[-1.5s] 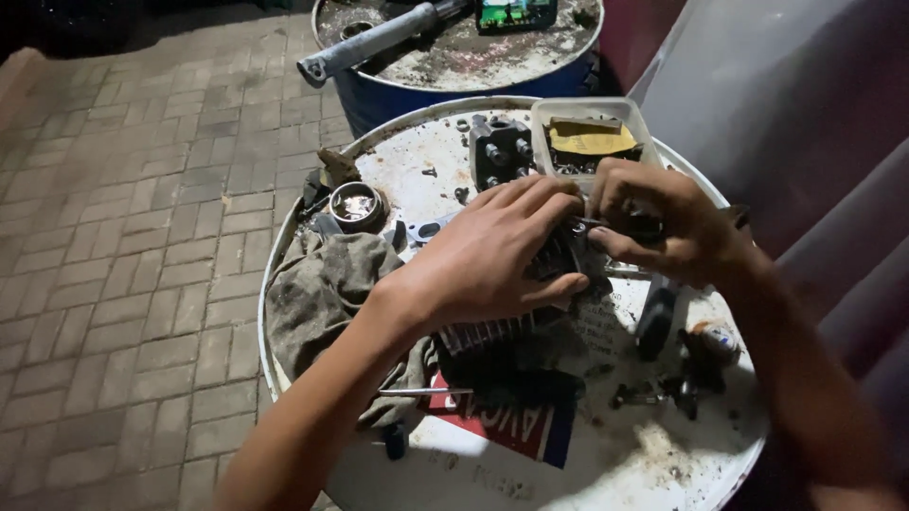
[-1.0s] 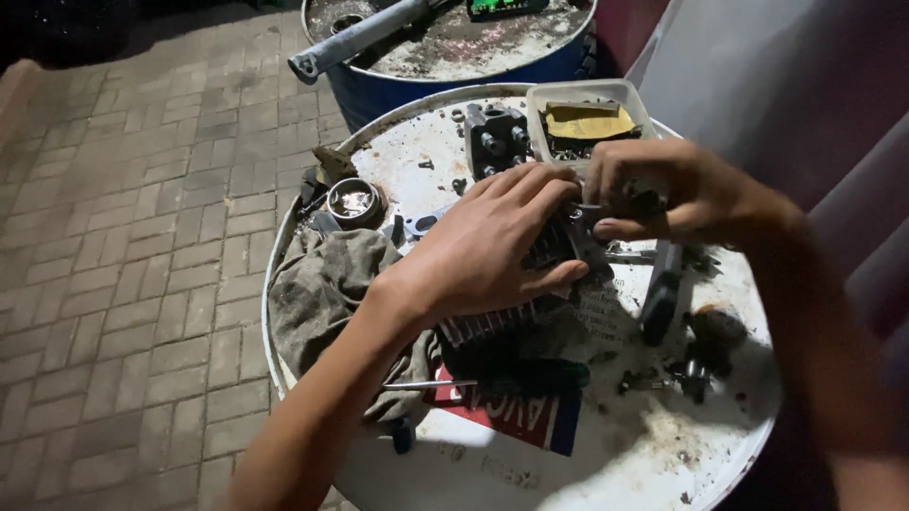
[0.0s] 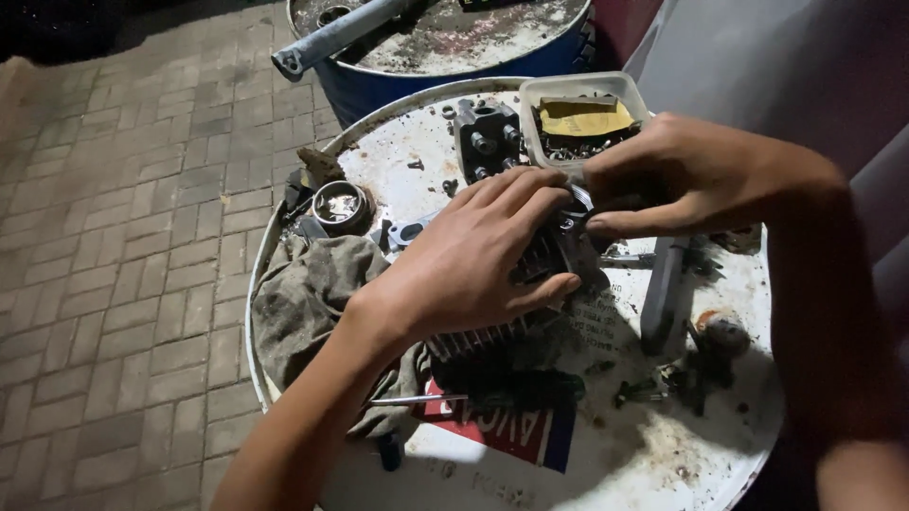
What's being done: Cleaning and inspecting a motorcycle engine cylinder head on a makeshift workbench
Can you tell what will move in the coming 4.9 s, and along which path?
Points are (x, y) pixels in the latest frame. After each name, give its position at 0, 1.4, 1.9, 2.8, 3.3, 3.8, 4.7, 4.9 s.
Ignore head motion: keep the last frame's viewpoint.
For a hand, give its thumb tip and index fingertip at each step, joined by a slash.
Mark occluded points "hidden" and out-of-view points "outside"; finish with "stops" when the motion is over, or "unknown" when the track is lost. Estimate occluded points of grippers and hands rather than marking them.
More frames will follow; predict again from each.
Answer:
right hand: (591, 240)/(583, 234) (597, 246)/(607, 240) (600, 244)/(638, 218) (583, 245)/(579, 223) (583, 247)/(588, 226) (581, 251)/(594, 222) (597, 239)/(614, 219) (585, 232)/(586, 214)

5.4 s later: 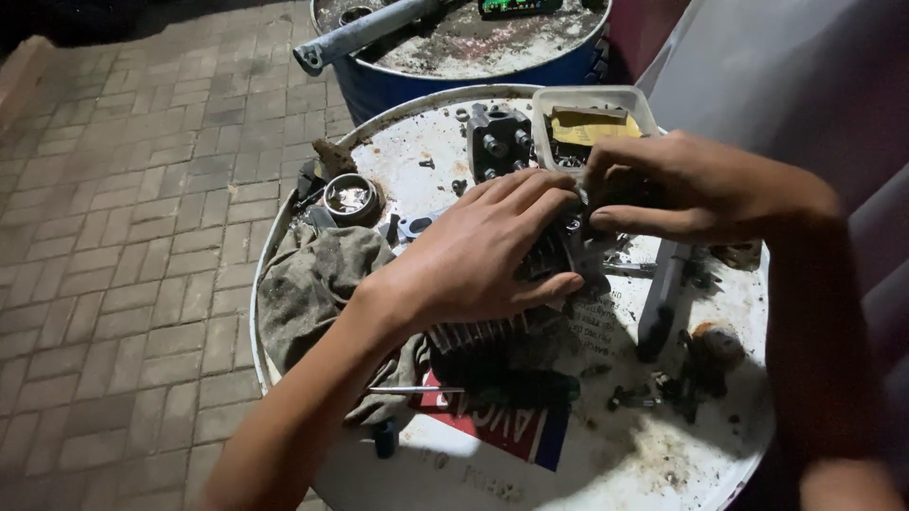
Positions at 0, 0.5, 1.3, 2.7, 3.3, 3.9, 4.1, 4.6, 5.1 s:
right hand: (595, 227)/(590, 209) (603, 233)/(620, 213) (609, 239)/(594, 225) (594, 260)/(618, 230) (586, 263)/(586, 234) (599, 258)/(597, 202) (593, 264)/(591, 219) (604, 260)/(579, 229) (606, 266)/(577, 227)

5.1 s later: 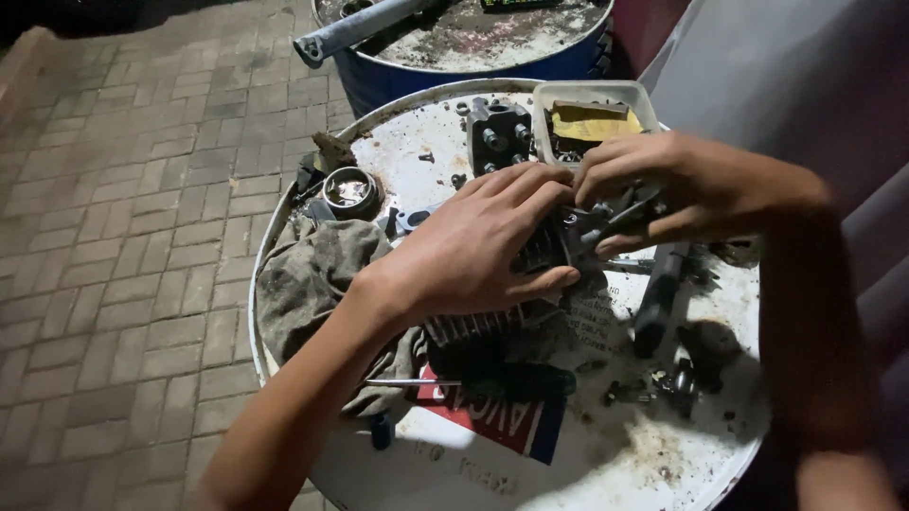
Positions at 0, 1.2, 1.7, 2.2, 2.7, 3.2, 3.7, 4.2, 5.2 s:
right hand: (603, 260)/(575, 221) (603, 259)/(576, 218) (584, 253)/(566, 219) (590, 245)/(565, 222) (596, 244)/(565, 222) (591, 247)/(564, 216) (581, 251)/(550, 220) (597, 246)/(563, 215) (585, 251)/(558, 219)

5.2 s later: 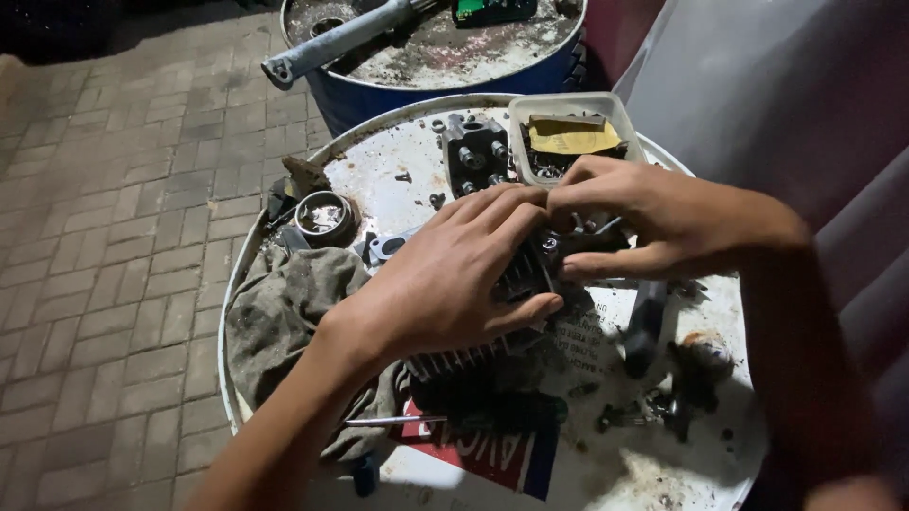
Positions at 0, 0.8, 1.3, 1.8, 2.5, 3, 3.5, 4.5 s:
right hand: (567, 276)/(537, 243) (569, 278)/(532, 243) (575, 270)/(538, 242) (561, 277)/(528, 236) (562, 279)/(530, 240) (562, 278)/(523, 230) (566, 277)/(540, 239) (576, 274)/(532, 227)

